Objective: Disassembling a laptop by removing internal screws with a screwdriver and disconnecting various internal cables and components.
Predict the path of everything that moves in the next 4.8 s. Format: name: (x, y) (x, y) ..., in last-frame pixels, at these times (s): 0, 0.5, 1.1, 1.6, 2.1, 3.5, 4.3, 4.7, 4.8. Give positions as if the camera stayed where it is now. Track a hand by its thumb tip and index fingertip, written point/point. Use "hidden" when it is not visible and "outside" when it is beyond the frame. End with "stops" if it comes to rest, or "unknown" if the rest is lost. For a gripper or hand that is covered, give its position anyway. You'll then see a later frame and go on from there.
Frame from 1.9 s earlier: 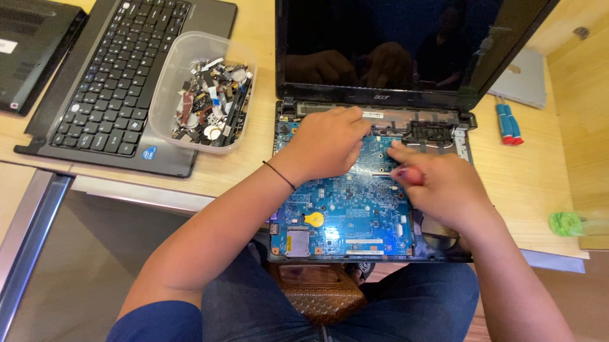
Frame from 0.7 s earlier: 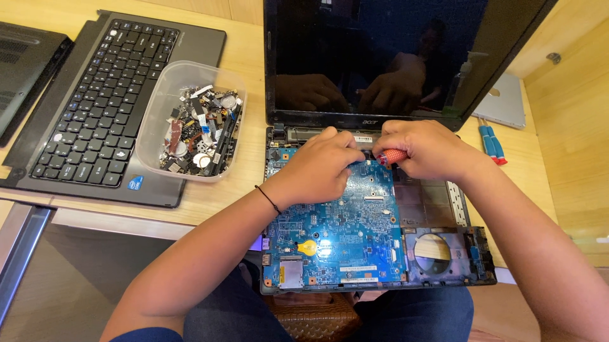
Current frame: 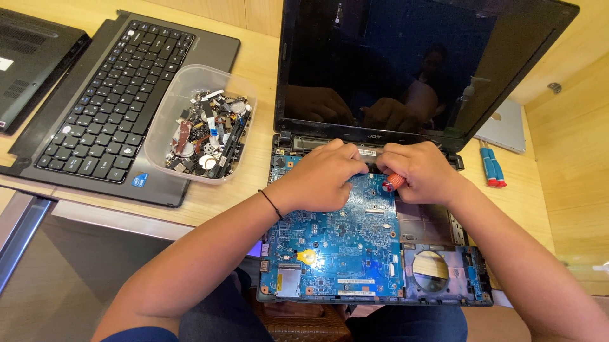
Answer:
red-handled screwdriver: (395, 181) (404, 178) (399, 181) (407, 178) (402, 185) (402, 187) (403, 185) (402, 186) (400, 189)
left hand: (348, 187)/(359, 178) (348, 185)/(356, 178) (351, 181)/(363, 173) (354, 180)/(361, 181) (371, 174)/(371, 172) (372, 169)/(372, 170) (373, 169)/(368, 173) (369, 169)/(367, 172) (368, 170)/(367, 172)

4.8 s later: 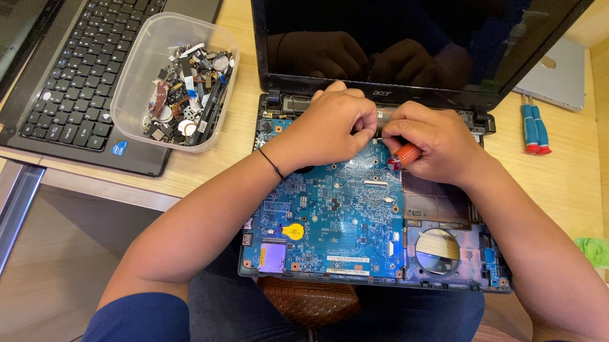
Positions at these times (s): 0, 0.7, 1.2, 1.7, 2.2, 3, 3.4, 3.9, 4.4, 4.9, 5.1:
red-handled screwdriver: (405, 157) (406, 154) (406, 152) (407, 154) (409, 149) (407, 150) (406, 151) (495, 118) (531, 122) (519, 134) (519, 134)
left hand: (367, 134)/(366, 136) (374, 141)/(370, 139) (372, 140)/(369, 139) (371, 134)/(367, 138) (376, 139)/(377, 137) (376, 144)/(373, 141) (375, 141)/(375, 137) (376, 134)/(372, 142) (372, 135)/(369, 144) (376, 134)/(372, 142) (375, 140)/(373, 140)
right hand: (384, 140)/(385, 139) (386, 138)/(389, 137) (387, 135)/(390, 135) (385, 136)/(388, 136) (381, 139)/(391, 139) (383, 140)/(397, 141) (384, 142)/(396, 143) (483, 128)/(490, 114) (528, 97)/(543, 85) (403, 136)/(399, 128) (389, 139)/(389, 136)

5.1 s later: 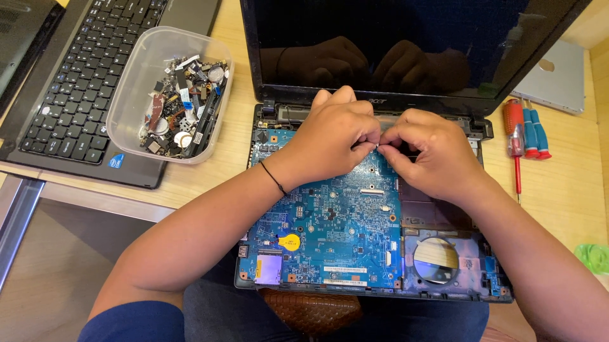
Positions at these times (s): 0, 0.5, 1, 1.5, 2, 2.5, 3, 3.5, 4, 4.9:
right hand: (383, 146)/(383, 144) (386, 145)/(390, 153) (384, 144)/(388, 148) (385, 147)/(383, 146) (384, 149)/(384, 150) (381, 150)/(382, 155) (380, 148)/(382, 154) (384, 148)/(383, 157) (377, 148)/(378, 154) (374, 149)/(383, 155)

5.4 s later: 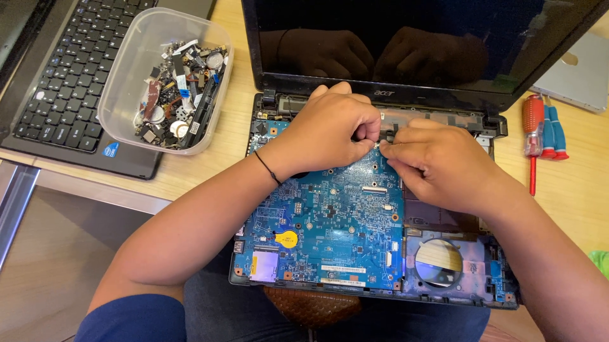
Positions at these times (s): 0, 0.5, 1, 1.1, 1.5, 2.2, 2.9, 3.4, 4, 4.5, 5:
left hand: (366, 143)/(367, 145) (366, 143)/(367, 144) (366, 143)/(367, 143) (366, 143)/(367, 143) (365, 145)/(365, 145) (365, 143)/(366, 145) (364, 142)/(364, 146) (368, 145)/(372, 141) (370, 144)/(377, 148) (373, 144)/(374, 147) (373, 142)/(385, 136)
right hand: (389, 156)/(390, 162) (388, 147)/(382, 144) (386, 145)/(386, 148) (387, 147)/(386, 149) (385, 147)/(388, 153) (384, 149)/(388, 153) (380, 145)/(384, 149) (388, 146)/(388, 150) (399, 130)/(393, 131) (403, 126)/(396, 125) (401, 124)/(394, 125)

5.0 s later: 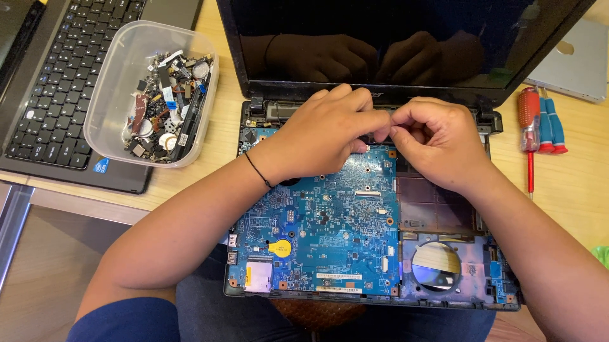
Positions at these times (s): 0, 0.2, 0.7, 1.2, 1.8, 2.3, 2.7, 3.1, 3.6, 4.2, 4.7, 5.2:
red-handled screwdriver: (530, 133) (530, 133) (530, 133) (518, 123) (547, 122) (544, 109) (534, 104) (526, 107) (521, 114) (519, 114) stops
clear plastic tub of small parts: (152, 95) (152, 95) (152, 95) (152, 95) (178, 113) (186, 111) stops
right hand: (391, 126)/(384, 128) (402, 121)/(396, 121) (531, 65)/(541, 59) (504, 92)/(516, 78) (530, 96)/(527, 69) (535, 81)/(541, 51) (525, 78)/(531, 76) (519, 81)/(527, 83) (512, 85)/(528, 64) (510, 84)/(520, 63) (508, 88)/(513, 64) (507, 87)/(516, 59)

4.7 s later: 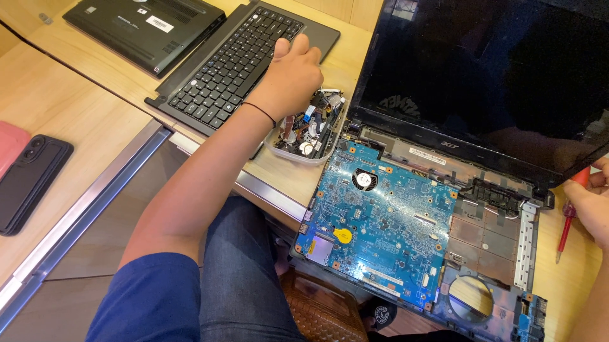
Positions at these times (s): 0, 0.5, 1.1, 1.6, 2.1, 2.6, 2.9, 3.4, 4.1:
left hand: (289, 87)/(297, 90) (292, 86)/(300, 94) (289, 91)/(299, 93) (296, 95)/(295, 91) (284, 91)/(301, 100) (293, 92)/(292, 95) (295, 93)/(291, 95) (295, 93)/(302, 104) (294, 94)/(294, 100)
right hand: (567, 182)/(575, 164) (566, 181)/(579, 159) (565, 180)/(578, 159) (567, 181)/(572, 161) (566, 180)/(578, 159) (565, 180)/(576, 160) (568, 179)/(579, 158) (573, 177)/(589, 157) (575, 178)/(594, 156)

